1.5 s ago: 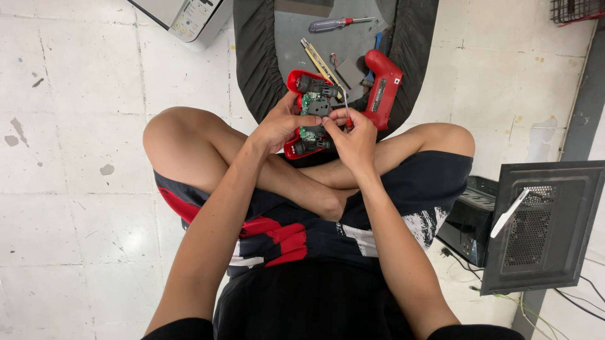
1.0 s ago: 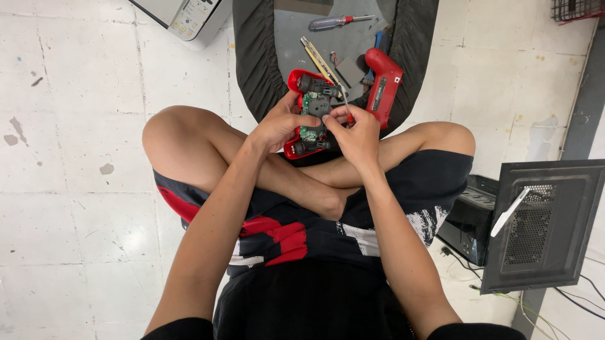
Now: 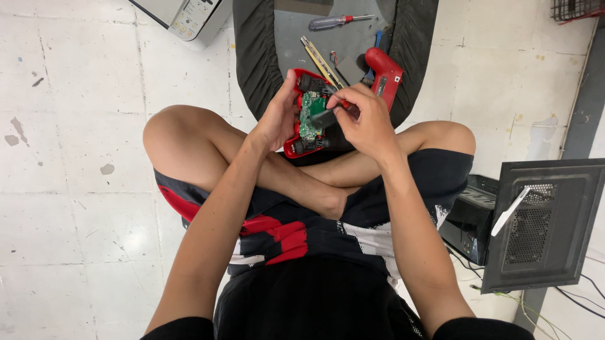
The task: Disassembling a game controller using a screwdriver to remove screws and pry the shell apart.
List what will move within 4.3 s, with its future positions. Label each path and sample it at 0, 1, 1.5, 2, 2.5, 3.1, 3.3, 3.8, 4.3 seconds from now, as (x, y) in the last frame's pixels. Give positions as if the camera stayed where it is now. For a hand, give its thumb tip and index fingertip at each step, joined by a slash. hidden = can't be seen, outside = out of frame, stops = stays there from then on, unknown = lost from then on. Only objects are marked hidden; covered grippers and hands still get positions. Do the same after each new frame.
screwdriver with clear handle and red collar: (346, 103) (329, 100) (331, 104) (338, 118) (340, 117) (342, 115) (341, 116) (340, 117) (352, 120)
left hand: (299, 57)/(311, 77) (294, 58)/(310, 76) (297, 61)/(310, 76) (326, 122)/(311, 78) (331, 118)/(312, 78) (331, 126)/(314, 80) (330, 129)/(314, 80) (330, 125)/(314, 77) (323, 125)/(313, 76)
right hand: (335, 111)/(330, 106) (322, 110)/(317, 101) (318, 109)/(321, 100) (322, 116)/(326, 115) (326, 113)/(327, 114) (328, 111)/(331, 112) (328, 113)/(329, 111) (324, 116)/(326, 113) (332, 115)/(336, 111)

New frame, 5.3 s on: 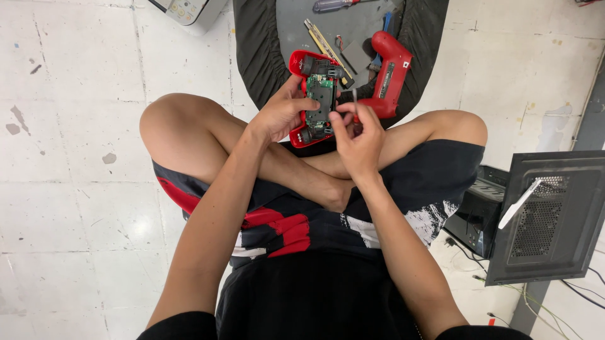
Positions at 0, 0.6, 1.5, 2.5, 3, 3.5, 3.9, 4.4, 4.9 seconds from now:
black plastic battery tray: (320, 104) (319, 107) (316, 108) (321, 106) (319, 107) (348, 99) (344, 107) (332, 107) (322, 110)
screwdriver with clear handle and red collar: (356, 120) (349, 116) (343, 117) (345, 115) (343, 115) (366, 104) (368, 102) (356, 88) (344, 89)
left hand: (327, 113)/(315, 62) (331, 113)/(318, 63) (325, 110)/(319, 65) (331, 113)/(321, 64) (331, 111)/(322, 62) (332, 86)/(321, 58) (322, 64)/(315, 56) (320, 67)/(314, 59) (331, 104)/(321, 62)
right hand: (336, 111)/(338, 109) (330, 113)/(334, 117) (328, 112)/(331, 118) (332, 110)/(337, 117) (328, 111)/(333, 116) (359, 105)/(361, 101) (354, 106)/(353, 94) (342, 95)/(341, 82) (330, 96)/(329, 82)

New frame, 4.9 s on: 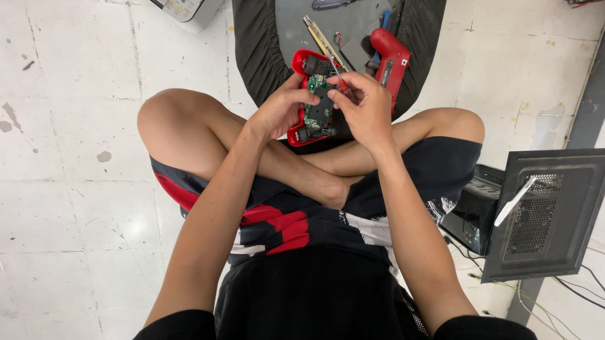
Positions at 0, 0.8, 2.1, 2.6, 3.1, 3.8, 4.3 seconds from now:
screwdriver with clear handle and red collar: (343, 85) (339, 85) (347, 95) (346, 103) (359, 108) (351, 109) (346, 107)
left hand: (331, 100)/(320, 58) (324, 112)/(319, 63) (323, 114)/(320, 64) (326, 107)/(322, 64) (328, 104)/(323, 64) (327, 109)/(319, 63) (331, 109)/(323, 62)
right hand: (330, 92)/(328, 78) (330, 90)/(327, 78) (333, 94)/(340, 87) (326, 98)/(333, 101) (343, 101)/(345, 99) (324, 108)/(338, 103) (321, 105)/(331, 99)

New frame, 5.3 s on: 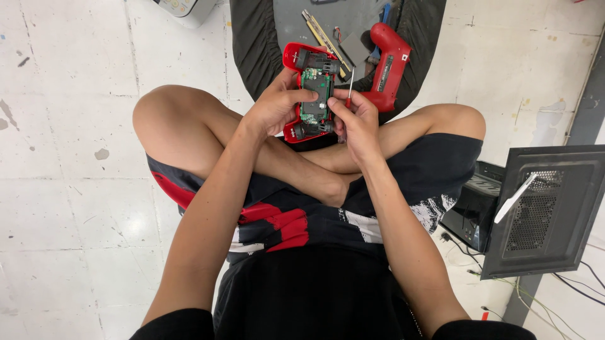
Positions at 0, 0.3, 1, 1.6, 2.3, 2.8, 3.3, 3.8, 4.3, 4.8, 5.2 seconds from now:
opened red controller with green circuit board: (312, 94) (312, 93) (313, 94) (301, 82) (301, 80) (301, 76) (303, 81) stops
black plastic battery tray: (316, 96) (316, 95) (315, 96) (305, 82) (306, 82) (306, 76) (308, 81) (306, 82) (308, 81) (307, 85) (303, 85)
screwdriver with clear handle and red collar: (348, 102) (350, 100) (346, 102) (380, 62) (415, 43) (416, 43) outside outside (362, 54) (330, 96) (329, 100)
left hand: (321, 101)/(315, 62) (321, 101)/(315, 62) (322, 99)/(315, 61) (305, 81)/(302, 56) (307, 80)/(305, 56) (305, 75)/(301, 52) (308, 79)/(308, 54) (306, 81)/(305, 58) (317, 81)/(305, 46) (308, 85)/(303, 54) (304, 85)/(304, 56)
right hand: (329, 101)/(331, 94) (332, 99)/(332, 92) (319, 98)/(330, 91) (370, 64)/(363, 57) (400, 38)/(398, 36) (395, 39)/(400, 33) outside outside (348, 48)/(346, 48) (311, 94)/(310, 89) (307, 93)/(307, 87)

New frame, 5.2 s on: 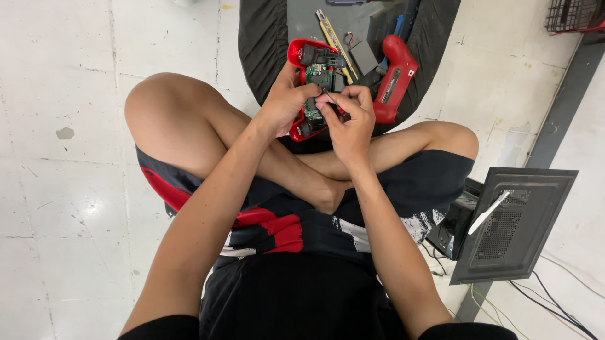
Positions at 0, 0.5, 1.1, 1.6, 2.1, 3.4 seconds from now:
screwdriver with clear handle and red collar: (342, 112) (342, 113) (373, 96) (344, 112) (344, 112) (336, 138)
right hand: (320, 102)/(321, 96) (320, 101)/(321, 96) (352, 88)/(351, 88) (321, 101)/(320, 95) (319, 103)/(319, 97) (335, 145)/(332, 125)

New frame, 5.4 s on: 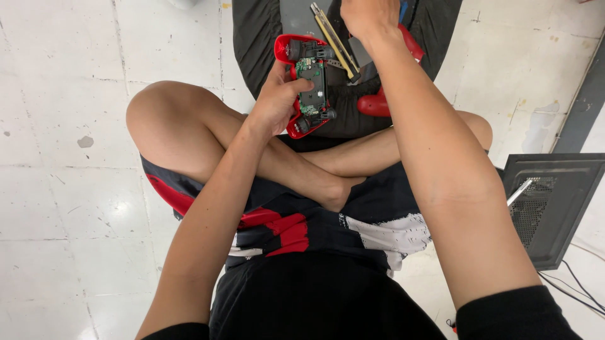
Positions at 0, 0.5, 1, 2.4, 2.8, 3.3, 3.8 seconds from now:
opened red controller with green circuit board: (306, 86) (307, 85) (310, 82) (311, 64) stops
black plastic battery tray: (312, 87) (313, 86) (314, 84) (317, 67) stops
screwdriver with purple handle and red collar: hidden hidden hidden (377, 120) (379, 120) (388, 101) (417, 2)
left hand: (313, 85)/(309, 57) (314, 85)/(311, 56) (316, 81)/(311, 49) (320, 63)/(310, 30) (325, 65)/(314, 29) (319, 61)/(304, 27) (314, 62)/(310, 38)

